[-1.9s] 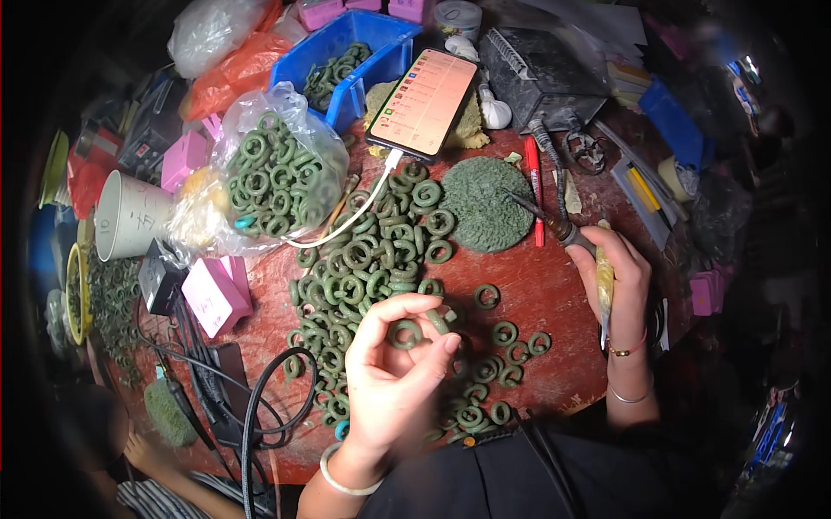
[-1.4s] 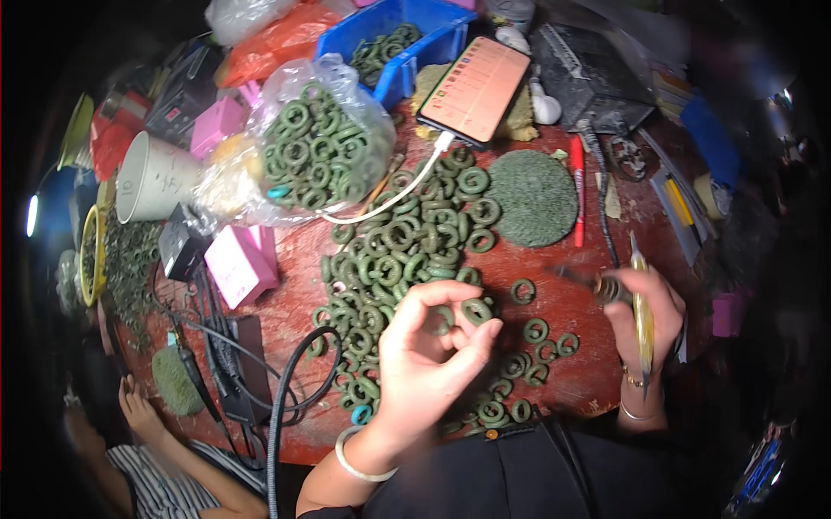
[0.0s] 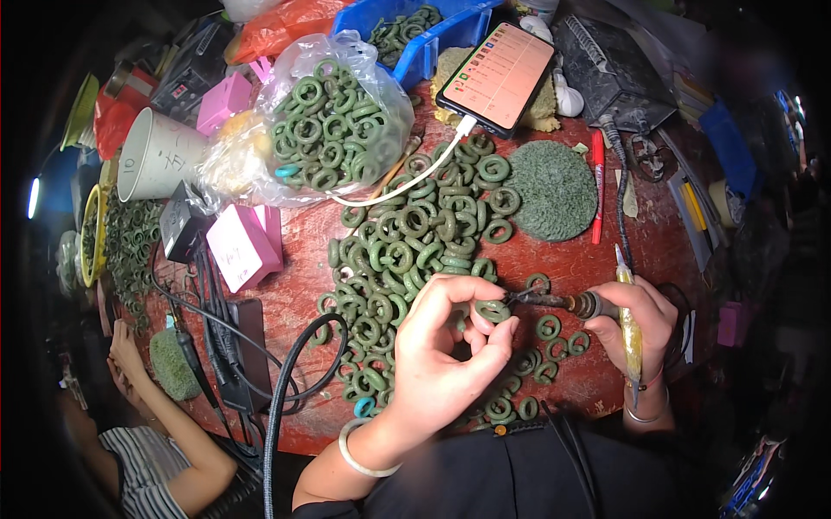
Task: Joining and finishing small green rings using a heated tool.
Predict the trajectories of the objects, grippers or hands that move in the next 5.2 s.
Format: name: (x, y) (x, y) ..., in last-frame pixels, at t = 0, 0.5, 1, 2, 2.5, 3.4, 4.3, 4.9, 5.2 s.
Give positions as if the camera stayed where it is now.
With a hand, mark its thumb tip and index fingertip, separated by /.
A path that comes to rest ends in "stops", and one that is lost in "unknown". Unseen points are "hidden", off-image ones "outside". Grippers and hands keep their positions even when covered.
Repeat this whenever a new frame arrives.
soldering iron: (588, 305) (604, 309) (593, 309) (590, 308) (587, 309) (613, 306) (595, 314) (622, 306) (634, 302)
yellow-handled carving knife: (630, 328) (641, 329) (633, 332) (632, 332) (629, 331) (645, 327) (633, 334) (651, 328) (659, 325)
small green ring: (457, 318) (460, 316) (457, 318) (458, 318) (460, 320) (473, 318) (476, 318) (475, 319) (470, 322)
left hand: (506, 328)/(494, 293) (505, 332)/(496, 291) (506, 329)/(495, 293) (509, 327)/(496, 296) (509, 328)/(496, 297) (503, 334)/(506, 275) (501, 341)/(510, 272) (504, 342)/(508, 276) (499, 346)/(505, 281)
right hand: (573, 323)/(601, 291) (588, 327)/(613, 290) (583, 333)/(608, 290) (575, 330)/(604, 293) (572, 331)/(601, 295) (593, 329)/(619, 287) (578, 334)/(606, 295) unknown

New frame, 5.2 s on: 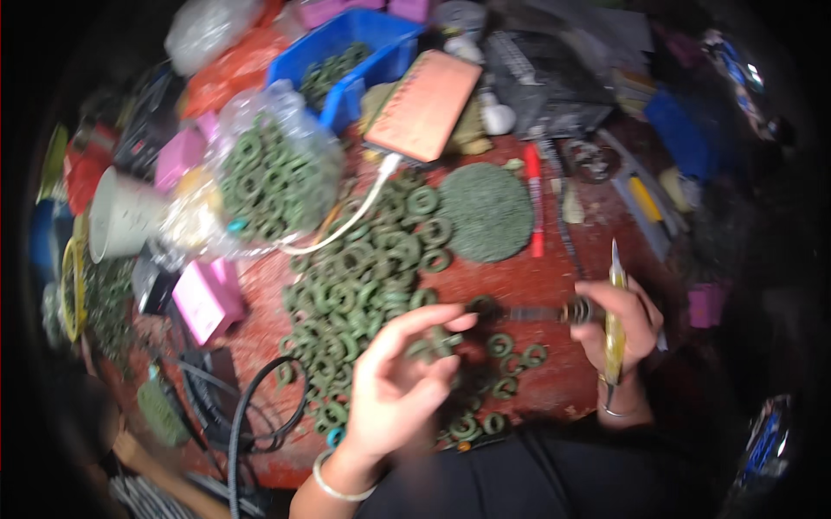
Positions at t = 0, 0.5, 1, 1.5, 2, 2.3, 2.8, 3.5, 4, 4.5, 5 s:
soldering iron: (580, 310) (631, 215) (618, 212) stops
yellow-handled carving knife: (614, 327) (638, 251) (551, 350) (550, 365) (556, 364) (551, 369) (553, 376) (556, 364) (555, 356) (556, 363) (565, 351)
small green ring: (445, 341) (457, 333) (445, 337) (451, 348) (450, 349) (451, 351) (452, 353) (455, 354) (454, 355) (459, 356) (467, 361)
small green ring: (419, 349) (428, 349) (412, 346) (421, 358) (420, 356) (421, 355) (421, 355) (427, 355) (426, 356) (428, 364) (436, 370)
left hand: (450, 368)/(448, 307) (458, 356)/(452, 300) (461, 359)/(445, 313) (469, 365)/(456, 327) (469, 368)/(457, 330) (467, 369)/(454, 333) (469, 368)/(452, 337) (469, 374)/(459, 341) (467, 375)/(458, 343) (474, 370)/(465, 337) (480, 378)/(479, 344)
right hand: (566, 320)/(594, 283) (635, 222)/(643, 201) (510, 360)/(520, 322) (493, 376)/(498, 347) (504, 376)/(508, 347) (498, 382)/(502, 351) (495, 382)/(506, 350) (506, 379)/(509, 348) (506, 377)/(508, 347) (502, 381)/(509, 352) (510, 372)/(516, 347)

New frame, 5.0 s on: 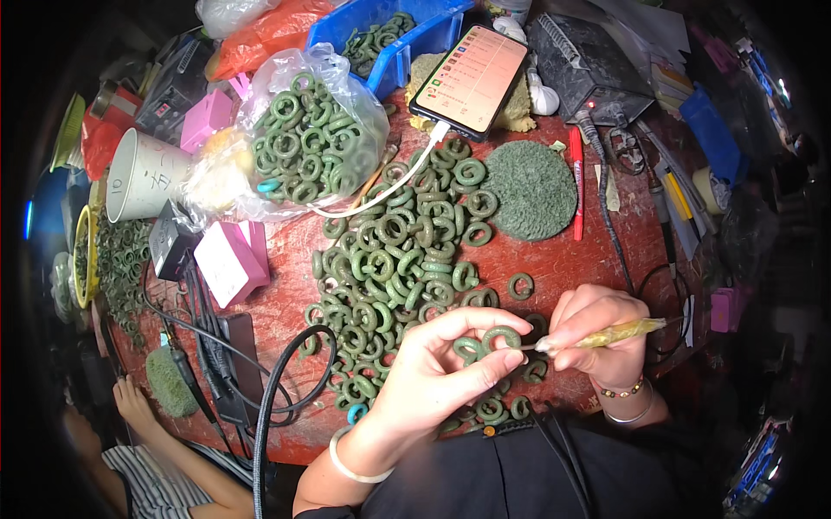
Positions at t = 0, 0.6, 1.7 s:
yellow-handled carving knife: (601, 336) (603, 326) (600, 312)

